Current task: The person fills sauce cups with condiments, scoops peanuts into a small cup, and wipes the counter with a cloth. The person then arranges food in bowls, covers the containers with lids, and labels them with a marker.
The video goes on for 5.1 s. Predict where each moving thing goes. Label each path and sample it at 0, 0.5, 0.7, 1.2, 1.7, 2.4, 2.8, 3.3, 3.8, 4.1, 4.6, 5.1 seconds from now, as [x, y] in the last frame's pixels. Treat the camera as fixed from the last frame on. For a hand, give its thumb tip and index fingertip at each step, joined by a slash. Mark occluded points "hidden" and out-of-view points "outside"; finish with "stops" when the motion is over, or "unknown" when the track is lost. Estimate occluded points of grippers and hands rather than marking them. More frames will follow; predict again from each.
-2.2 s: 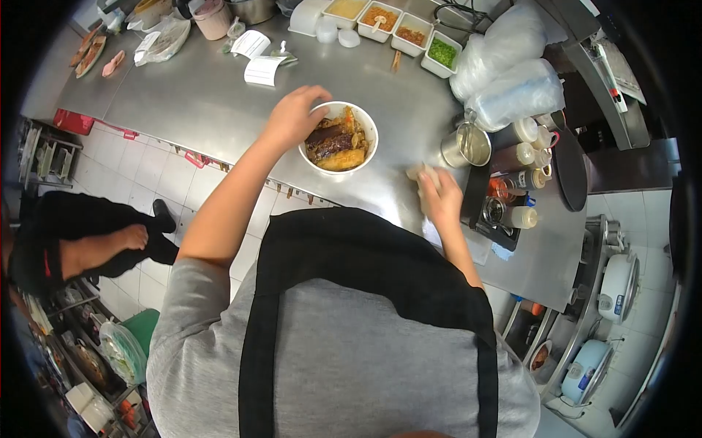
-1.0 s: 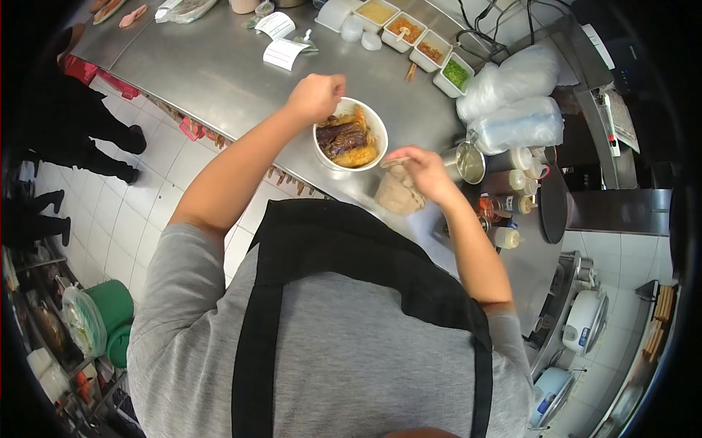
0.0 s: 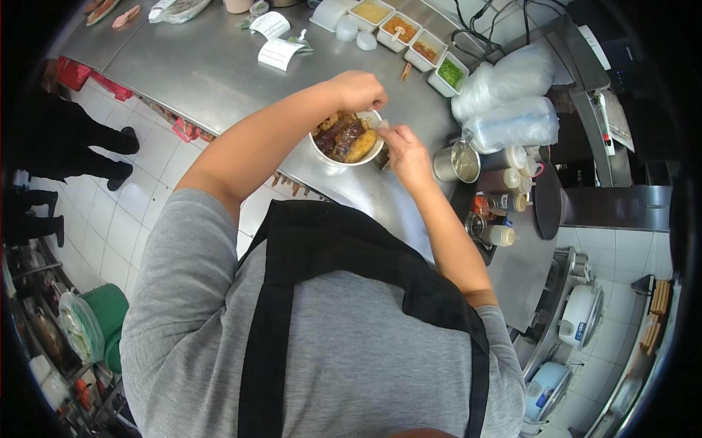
white paper bowl of glazed eggplant and fried food: [347, 136] [336, 110] [332, 112] [332, 114] [333, 118] [332, 121] [337, 110] [337, 112] [338, 115] [343, 112] [311, 119] [265, 136]
beige cloth: [383, 142] [376, 190] [385, 164] [353, 86] [345, 80] [329, 86] [366, 90] [391, 148] [366, 102] [392, 157] [389, 167] [388, 158]
left hand: [368, 107]/[370, 106] [306, 91]/[301, 88] [303, 95]/[295, 97] [324, 79]/[326, 76] [323, 84]/[326, 77] [309, 95]/[309, 90] [306, 93]/[304, 89] [334, 82]/[335, 76] [342, 82]/[346, 79] [327, 80]/[329, 76] [281, 116]/[272, 122] [242, 148]/[246, 144]
right hand: [391, 143]/[381, 133] [385, 198]/[388, 188] [403, 160]/[404, 149] [358, 89]/[341, 82] [354, 84]/[331, 79] [341, 92]/[321, 92] [370, 99]/[360, 96] [395, 143]/[402, 136] [368, 111]/[366, 111] [392, 139]/[386, 135] [382, 173]/[393, 160] [392, 168]/[389, 156]

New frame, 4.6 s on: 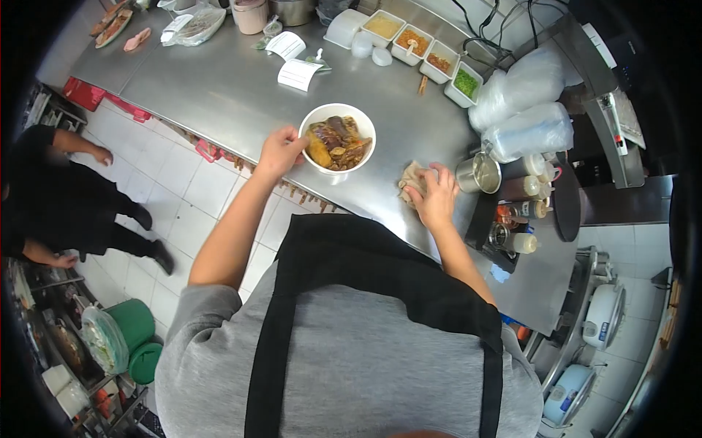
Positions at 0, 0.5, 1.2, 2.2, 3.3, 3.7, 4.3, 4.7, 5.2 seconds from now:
white paper bowl of glazed eggplant and fried food: [337, 139] [292, 158] [366, 159] [368, 139] stops
beige cloth: [414, 182] [413, 174] hidden [443, 180] stops
left hand: [308, 138]/[299, 145] [272, 171]/[274, 166] [334, 162]/[360, 161] [308, 123]/[301, 108] unknown
right hand: [407, 190]/[418, 176] [417, 183]/[413, 172] [415, 168]/[411, 158] unknown

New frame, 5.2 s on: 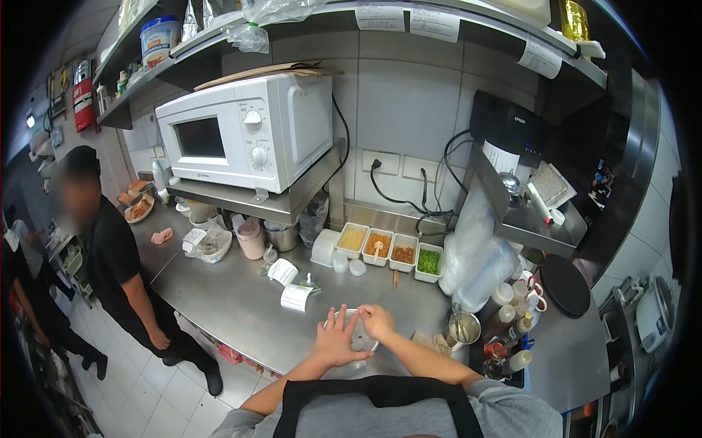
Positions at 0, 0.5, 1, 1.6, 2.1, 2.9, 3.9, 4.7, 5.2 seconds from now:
clear round plastic lid: [355, 332] [359, 346] stops
strip of clear tape: hidden hidden hidden hidden [564, 400] [528, 423] [382, 331] hidden hidden
left hand: [369, 355]/[355, 312] [374, 368]/[359, 325] [387, 368]/[383, 333] [545, 391]/[549, 375] [541, 350]/[531, 357] [545, 350]/[544, 347] [326, 352]/[311, 342] [333, 334]/[330, 320] [302, 350]/[302, 338]
right hand: [360, 311]/[359, 309] [370, 321]/[363, 314] [612, 339]/[605, 312] [528, 334]/[533, 329] [566, 397]/[577, 378] [524, 428]/[529, 415] [382, 338]/[383, 325] [413, 296]/[413, 286] [555, 287]/[554, 281]

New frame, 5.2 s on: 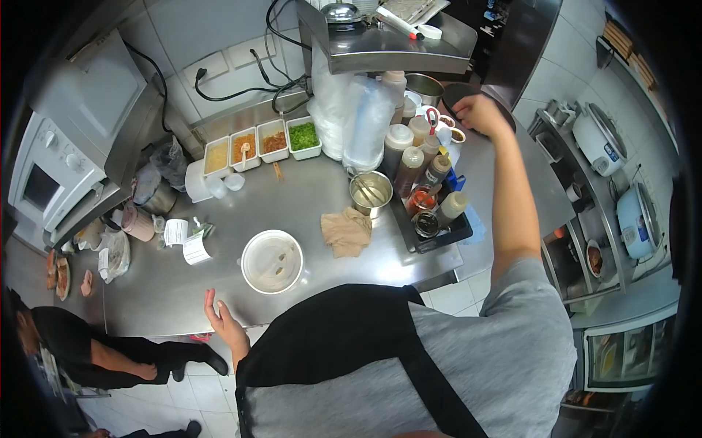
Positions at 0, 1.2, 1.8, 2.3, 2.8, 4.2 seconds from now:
black marker: hidden [480, 130] [328, 212] [271, 247] [272, 250] [278, 238]
black marker cap: hidden [447, 150] [305, 304] [319, 294] stops
left hand: [219, 303]/[213, 290] [300, 284]/[283, 258] [316, 307]/[305, 301] [330, 301]/[313, 294] stops
right hand: [463, 114]/[459, 107] [512, 117]/[487, 90] [360, 128]/[306, 168] [250, 253]/[262, 254] [252, 256]/[264, 257] [261, 246]/[273, 247]

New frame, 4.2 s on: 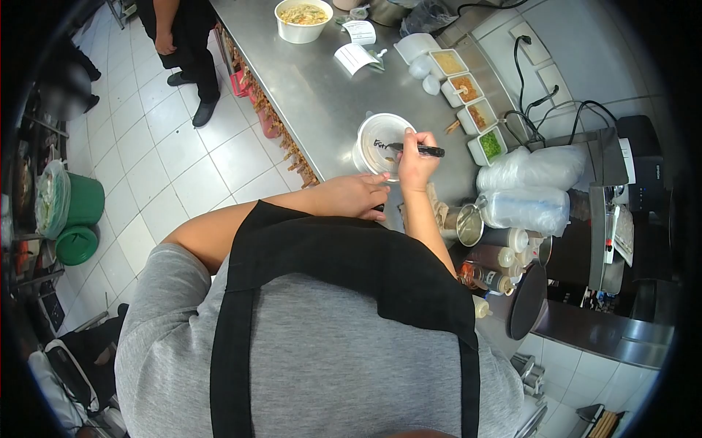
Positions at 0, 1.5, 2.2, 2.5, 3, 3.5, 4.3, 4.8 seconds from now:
white paper bowl of glazed eggplant and fried food: [385, 147] [385, 147] [385, 147] [385, 147] [396, 106] [405, 84] stops
clear round plastic lid: [388, 145] [388, 145] [388, 145] [388, 145] [401, 102] [409, 79] stops
black marker: [417, 149] [440, 167] [435, 160] [439, 146] stops
black marker cap: [378, 208] [381, 173] [429, 150] [435, 130] stops
white paper bowl of fried rice: [303, 20] [303, 20] [303, 20] [302, 20] [300, 51] [363, 132] [391, 150] [385, 146]
left hand: [380, 222]/[375, 202] [390, 186]/[383, 176] [382, 84]/[380, 71] [278, 11]/[267, 12] [284, 63]/[277, 67] [334, 146]/[327, 102] [379, 128]/[402, 118] [367, 136]/[376, 104]
right hand: [406, 133]/[408, 146] [435, 143]/[435, 159] [441, 161]/[448, 160] [448, 171]/[456, 168] [416, 151]/[404, 145] [363, 187]/[380, 157] [396, 177]/[408, 147] [379, 163]/[399, 140]

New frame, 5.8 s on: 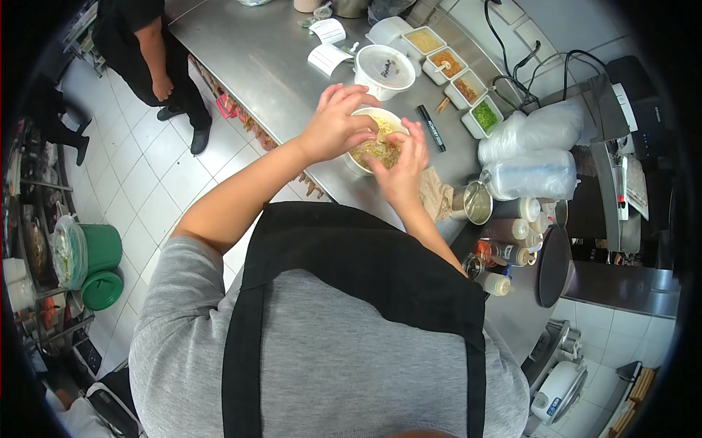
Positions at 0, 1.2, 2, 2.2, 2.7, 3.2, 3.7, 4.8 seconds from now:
clear round plastic lid: hidden hidden hidden hidden [407, 11] [374, 144] [376, 140] [463, 247]
left hand: [368, 144]/[370, 128] [325, 132]/[320, 116] [328, 133]/[319, 109] [328, 132]/[320, 107] [317, 120]/[312, 101] [380, 171]/[386, 109] [376, 181]/[391, 117] [500, 350]/[503, 337]

